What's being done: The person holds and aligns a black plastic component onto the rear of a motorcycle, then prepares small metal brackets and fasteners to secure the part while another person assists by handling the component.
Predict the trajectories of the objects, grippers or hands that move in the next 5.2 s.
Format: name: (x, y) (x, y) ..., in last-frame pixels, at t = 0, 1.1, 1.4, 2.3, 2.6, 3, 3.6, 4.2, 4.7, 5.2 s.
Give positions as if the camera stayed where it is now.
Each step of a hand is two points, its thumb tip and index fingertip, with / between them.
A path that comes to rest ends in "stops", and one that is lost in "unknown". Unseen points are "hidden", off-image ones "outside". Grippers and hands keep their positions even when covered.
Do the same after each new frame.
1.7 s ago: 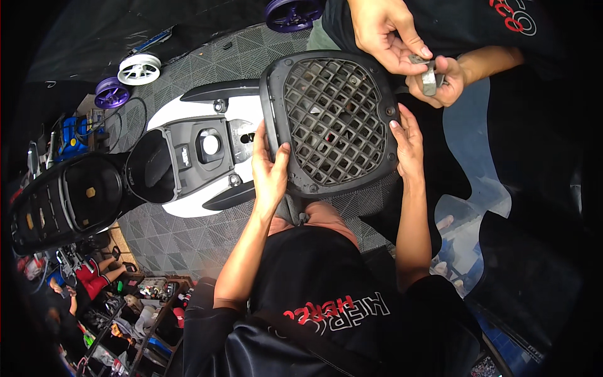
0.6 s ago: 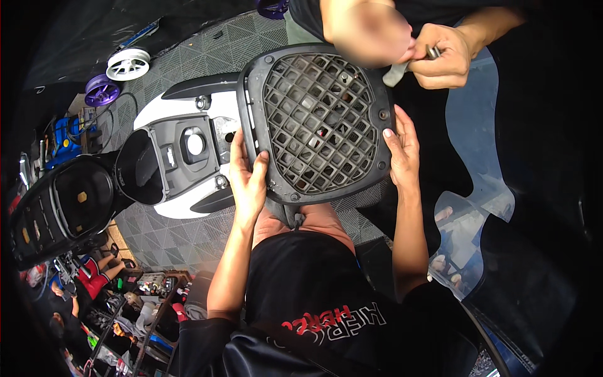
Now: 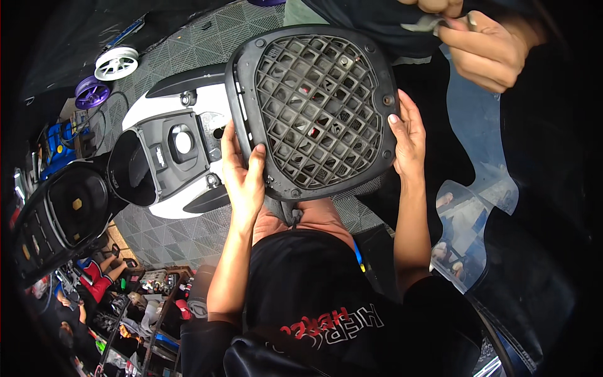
left hand: (258, 147)/(232, 119) (265, 145)/(238, 120) (262, 146)/(236, 119) (233, 182)/(221, 162) (248, 309)/(250, 306) (261, 330)/(265, 327) (213, 247)/(215, 238) (265, 211)/(265, 199) (294, 198)/(289, 175) (305, 190)/(296, 159)
right hand: (389, 115)/(395, 91) (393, 111)/(399, 87) (392, 112)/(399, 88) (398, 109)/(401, 86) (405, 104)/(407, 84) (426, 115)/(426, 97) (404, 173)/(397, 161) (386, 184)/(380, 175) (402, 162)/(393, 156) (397, 166)/(389, 160)

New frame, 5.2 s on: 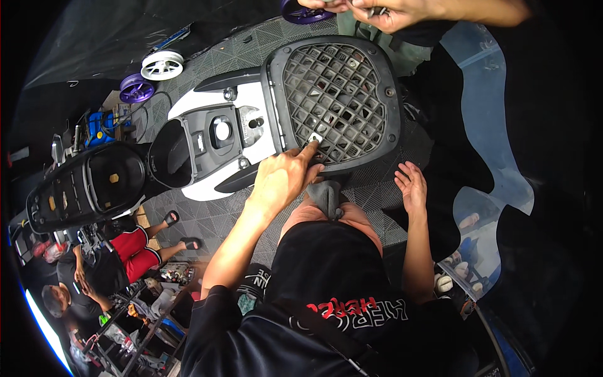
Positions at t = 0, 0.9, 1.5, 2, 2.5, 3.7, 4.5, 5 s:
curved metal bracket: hidden (345, 132) (345, 132) (345, 132) (345, 132) (162, 164) (219, 194) (327, 181)
gray cloth: (326, 198) (326, 198) (326, 198) (326, 198) (326, 198) (335, 225) (216, 134) (216, 134)
left hand: (319, 169)/(314, 142) (319, 173)/(312, 143) (325, 129)/(323, 115) (304, 98)/(337, 99) (330, 113)/(336, 112) (149, 170)/(162, 166) (203, 210)/(198, 196) (282, 198)/(283, 152)
right hand: (413, 167)/(407, 162) (414, 166)/(408, 162) (396, 167)/(396, 162) (378, 171)/(376, 164) (339, 199)/(342, 192) (354, 216)/(339, 224) (222, 187)/(217, 178) (326, 196)/(330, 175)

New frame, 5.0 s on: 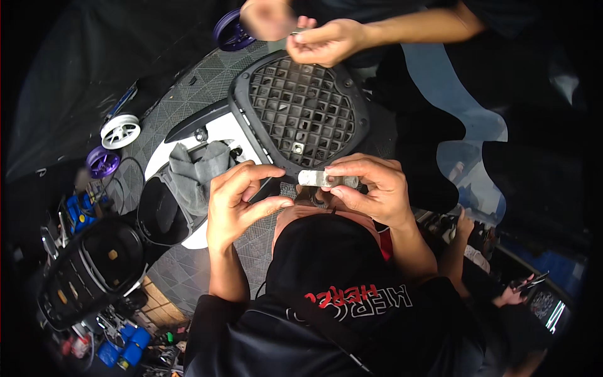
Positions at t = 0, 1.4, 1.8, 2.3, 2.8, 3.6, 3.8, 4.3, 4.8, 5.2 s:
curved metal bracket: (326, 178) (367, 145) (414, 117) (376, 121) (359, 131) (324, 154) (315, 155) (316, 164) (316, 163) (307, 161)
left hand: (293, 207)/(280, 166) (335, 147)/(338, 164) (357, 219)/(346, 216) (366, 217)/(360, 222) (346, 175)/(338, 175) (305, 158)/(311, 160) (294, 161)/(301, 162) (307, 171)/(302, 163) (304, 171)/(306, 168) (303, 169)/(295, 154)
right hand: (331, 190)/(328, 170) (371, 152)/(363, 135) (414, 121)/(411, 113) (373, 127)/(368, 119) (359, 121)/(352, 108) (320, 147)/(326, 148) (316, 142)/(322, 144) (317, 151)/(321, 150) (314, 149)/(313, 141) (308, 150)/(301, 143)

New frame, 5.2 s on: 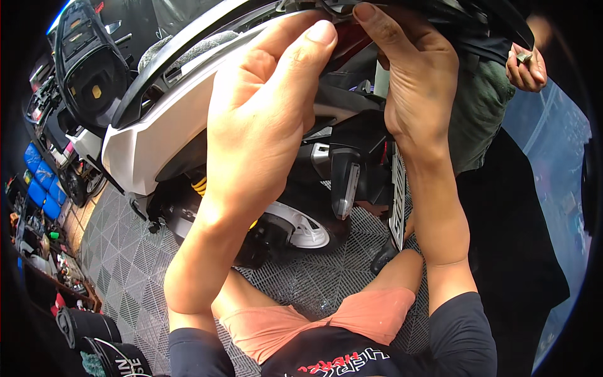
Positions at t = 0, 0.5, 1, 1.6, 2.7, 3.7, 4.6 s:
black plastic lattice base plate: (386, 32) (386, 32) (386, 32) (386, 32) (386, 32) (382, 1) outside
curved metal bracket: (341, 12) (341, 7) (346, 7) (353, 7) (329, 1) stops
left hand: (312, 27)/(326, 20) (337, 23)/(347, 19) (318, 33)/(333, 40) (344, 32)/(340, 50) outside (319, 17)/outside (308, 12)/outside
right hand: (361, 13)/(355, 3) (359, 1)/outside (361, 4)/(356, 1) outside outside outside (337, 2)/(350, 1)

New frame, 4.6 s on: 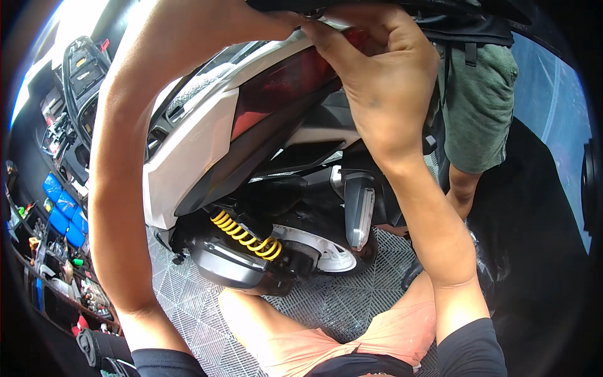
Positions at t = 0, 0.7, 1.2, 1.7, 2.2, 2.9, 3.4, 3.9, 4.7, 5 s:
black plastic lattice base plate: (363, 4) outside outside outside outside outside stops
curved metal bracket: (311, 16) (303, 19) (289, 24) (292, 24) (289, 23) (305, 20) (323, 19) (318, 20) (317, 17) (312, 17)
left hand: (289, 34)/outside (266, 36)/outside (280, 23)/outside (299, 2)/outside (301, 9)/outside (262, 43)/(249, 30) (311, 66)/(289, 50) (327, 64)/(296, 43) (343, 63)/(298, 30) (340, 65)/(294, 28)
right hand: (315, 17)/(330, 14) (299, 30)/(328, 13) (304, 37)/(335, 36) (302, 31)/(337, 28) (298, 30)/(350, 15) (314, 5)/(334, 8) (325, 17)/(358, 6) (351, 9)/outside (353, 9)/outside (338, 5)/(339, 3)

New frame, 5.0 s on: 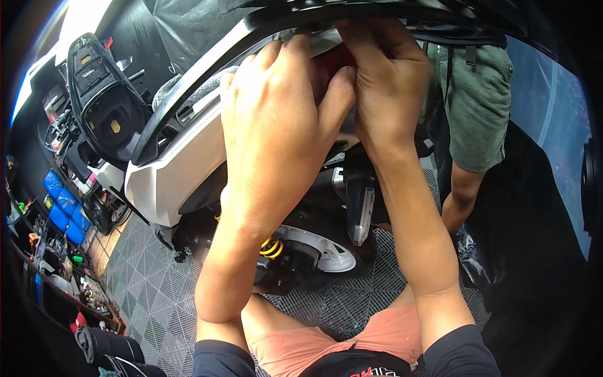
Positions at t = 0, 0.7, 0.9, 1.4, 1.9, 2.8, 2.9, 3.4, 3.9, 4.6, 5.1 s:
black plastic lattice base plate: (377, 7) (377, 7) (377, 7) (377, 7) (372, 1) outside outside outside outside (397, 3) (399, 2)
curved metal bracket: (320, 28) (311, 33) (311, 33) (313, 30) (319, 27) (328, 21) (325, 23) (336, 19) (337, 19) hidden hidden
left hand: (345, 74)/(304, 38) (341, 79)/(310, 46) (342, 81)/(312, 47) (343, 72)/(315, 53) outside outside outside outside (309, 54)/outside (308, 32)/outside (312, 28)/outside
right hand: (345, 18)/(345, 15) (329, 25)/(323, 29) (336, 30)/(331, 34) (334, 17)/(336, 21) (340, 14)/(345, 10) (357, 13)/(363, 10) (352, 11)/(360, 8) outside (344, 9)/(346, 5) (337, 9)/(338, 24) (329, 12)/(330, 21)

